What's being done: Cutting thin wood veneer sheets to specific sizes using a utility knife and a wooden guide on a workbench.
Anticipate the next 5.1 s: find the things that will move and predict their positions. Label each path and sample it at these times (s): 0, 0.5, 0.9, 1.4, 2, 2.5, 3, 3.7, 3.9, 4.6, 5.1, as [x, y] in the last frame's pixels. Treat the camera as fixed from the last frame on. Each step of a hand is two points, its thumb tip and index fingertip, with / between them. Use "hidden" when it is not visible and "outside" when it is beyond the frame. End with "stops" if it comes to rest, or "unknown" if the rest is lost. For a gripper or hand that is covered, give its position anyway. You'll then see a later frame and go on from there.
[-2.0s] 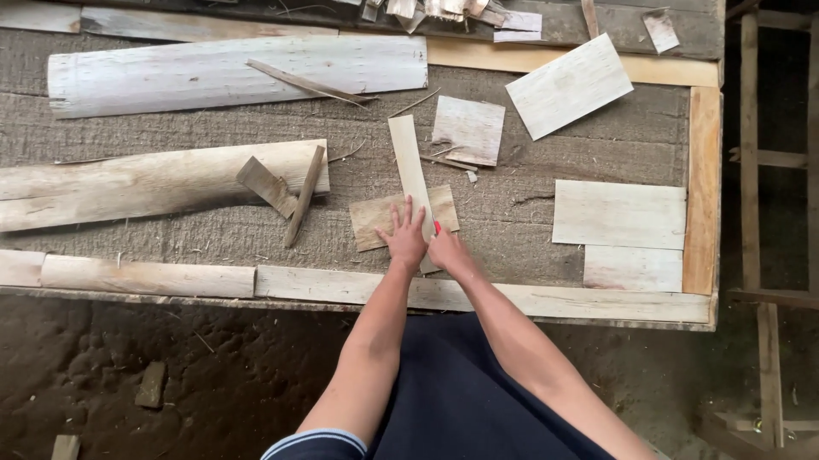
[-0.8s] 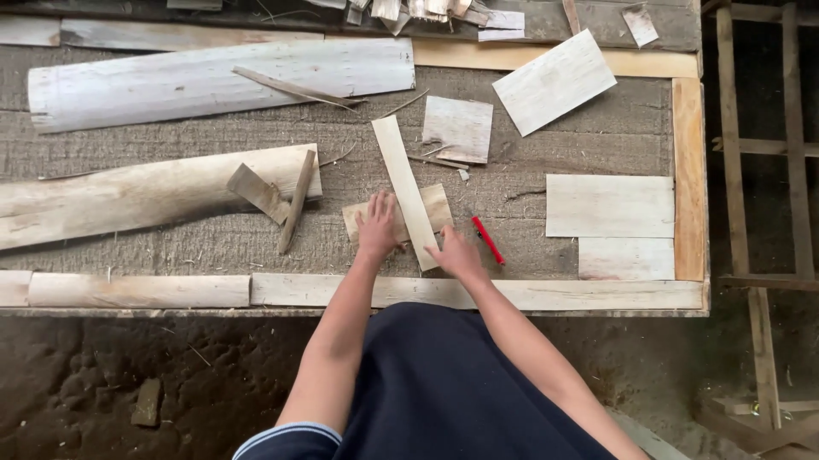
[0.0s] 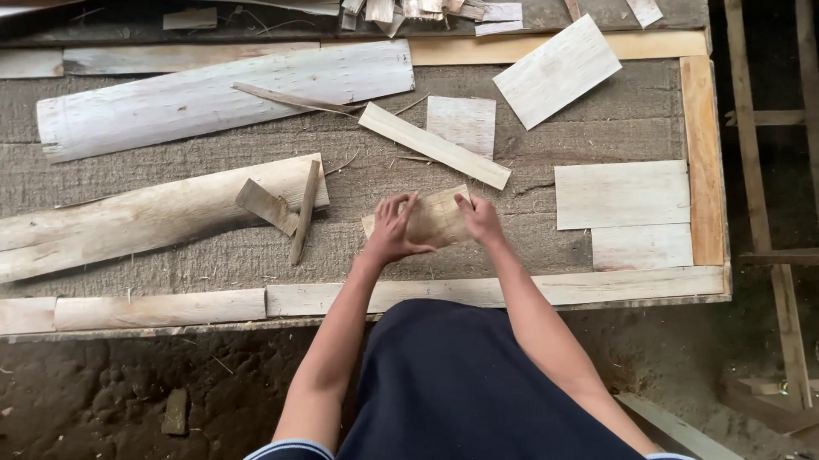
brown rectangular veneer piece: [413, 222] [404, 222] [371, 221] [378, 230] [459, 212] [485, 184] [585, 146] [650, 122] [662, 134] [462, 199] [399, 210]
small brown veneer offcut: hidden [448, 212] [476, 201] [429, 258] stops
left hand: [433, 255]/[418, 192] [427, 181]/[425, 198] [391, 177]/[390, 194] [414, 187]/[404, 196] [430, 205]/[409, 191] [455, 190]/[442, 176] [557, 157]/[534, 137] [620, 139]/[599, 119] [647, 133]/[625, 114] [460, 198]/[442, 194] [397, 204]/[379, 201]
right hand: [454, 198]/[456, 212] [450, 182]/[436, 204] [484, 182]/[475, 198] [427, 224]/[421, 219] [506, 211]/[503, 207] [559, 169]/[550, 174] [629, 145]/[625, 150] [692, 112]/[693, 110] [699, 102]/[692, 96] [540, 230]/[539, 228] [495, 241]/[499, 235]

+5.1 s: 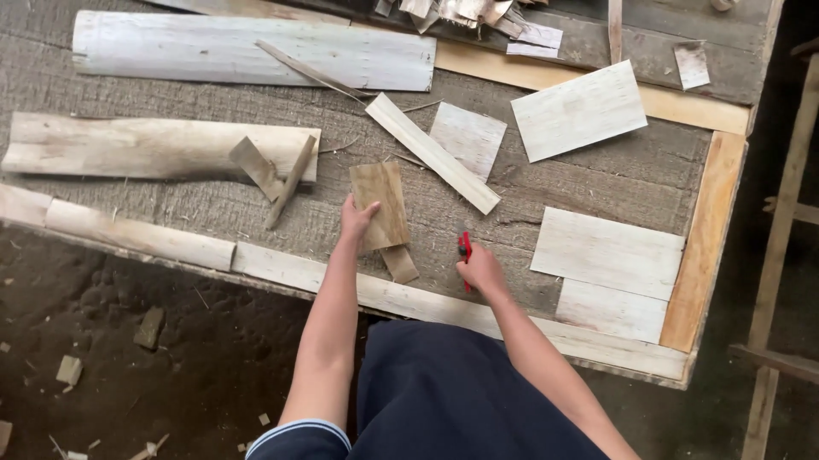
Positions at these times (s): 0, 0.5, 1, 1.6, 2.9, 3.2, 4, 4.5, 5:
red utility knife: [466, 253] [420, 196] [396, 172] [398, 188] [402, 245] [409, 256] [432, 240] [467, 223] [550, 187]
brown rectangular veneer piece: [380, 206] [370, 197] [372, 196] [370, 193] [374, 195] [373, 195] [372, 194] [382, 192] [435, 200]
left hand: [379, 200]/[365, 191] [383, 221]/[379, 178] [385, 221]/[379, 178] [385, 219]/[380, 176] [386, 220]/[380, 178] [386, 219]/[376, 177] [384, 232]/[350, 215] [384, 228]/[360, 215] [417, 217]/[413, 207]
right hand: [460, 263]/[467, 258] [407, 207]/[417, 214] [383, 187]/[397, 191] [392, 201]/[403, 203] [393, 262]/[407, 259] [400, 265]/[412, 272] [418, 249]/[433, 248] [454, 226]/[460, 235] [534, 193]/[533, 202]

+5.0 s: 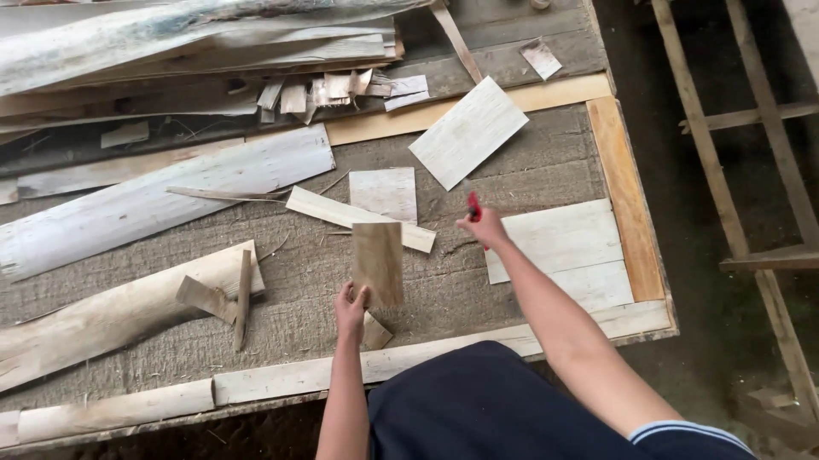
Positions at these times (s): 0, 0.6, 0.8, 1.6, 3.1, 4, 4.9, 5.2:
red utility knife: [473, 208] [430, 201] [423, 201] [407, 187] [500, 168] [476, 220] [463, 253] [441, 255]
brown rectangular veneer piece: [377, 263] [330, 264] [347, 264] [351, 258] [357, 249] [328, 266] [324, 279] [324, 279]
small brown veneer offcut: [375, 331] [375, 331] [375, 331] [375, 331] [375, 331] [278, 272] [257, 283] [257, 283]
whitish square veneer piece: [383, 197] [389, 198] [386, 200] [362, 164] [290, 226] [282, 235] [290, 233] [290, 233]
large pale rectangular veneer sheet: [468, 133] [468, 133] [468, 133] [468, 133] [470, 134] [435, 202] [400, 247] [406, 238]
left hand: [367, 286]/[361, 277] [334, 287]/[331, 287] [351, 284]/[343, 282] [355, 281]/[348, 278] [372, 278]/[357, 258] [323, 280]/[308, 281] [393, 281]/[384, 270] [437, 299]/[425, 277]
right hand: [461, 220]/[464, 227] [415, 221]/[426, 217] [412, 224]/[420, 220] [392, 193]/[395, 189] [478, 169]/[482, 173] [460, 223]/[464, 218] [434, 265]/[445, 253] [414, 265]/[427, 270]

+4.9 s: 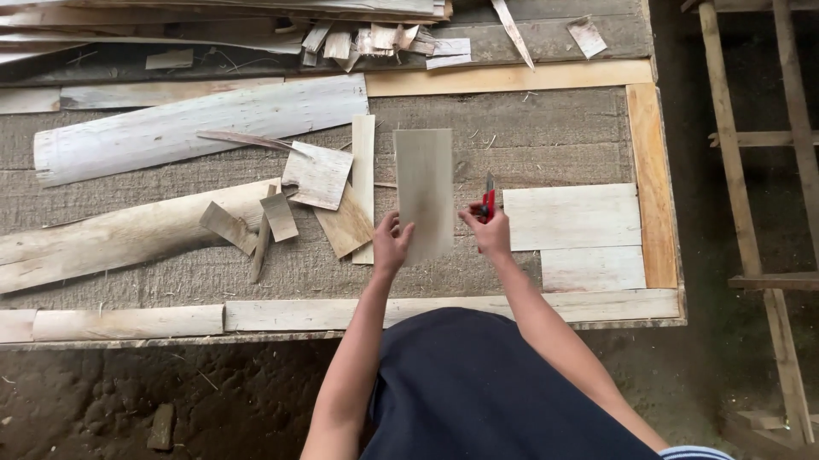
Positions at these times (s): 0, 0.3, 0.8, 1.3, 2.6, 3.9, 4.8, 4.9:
red utility knife: [488, 206] [466, 204] [489, 204] [481, 219] [456, 162] [447, 154] stops
large pale rectangular veneer sheet: [425, 195] [433, 185] [440, 190] [431, 209] [422, 200] stops
left hand: [414, 225]/[407, 213] [457, 244]/[449, 221] [401, 214]/[401, 200] [409, 237]/[402, 219] [441, 216]/[441, 178] [441, 211]/[440, 175] [434, 202]/[438, 176] [434, 202]/[438, 175]
right hand: [457, 214]/[469, 205] [439, 210]/[450, 218] [470, 203]/[478, 206] [461, 222]/[467, 215] [451, 171]/[460, 176] [441, 165]/[450, 167] stops

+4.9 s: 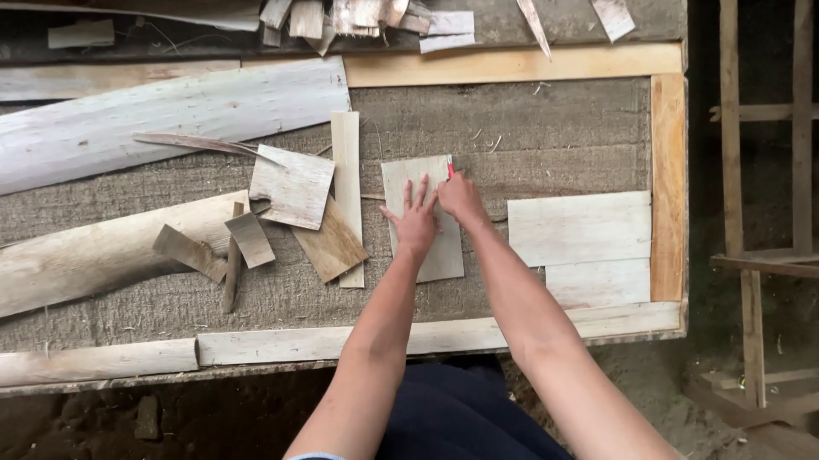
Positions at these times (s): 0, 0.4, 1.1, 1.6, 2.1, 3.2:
red utility knife: [450, 171] [452, 171] [456, 179] [457, 190] [457, 195] [459, 211]
right hand: [439, 188]/[450, 188] [446, 186]/[453, 186] [443, 193]/[453, 198] [446, 208]/[453, 209] [449, 213]/[456, 212] [450, 230]/[455, 230]

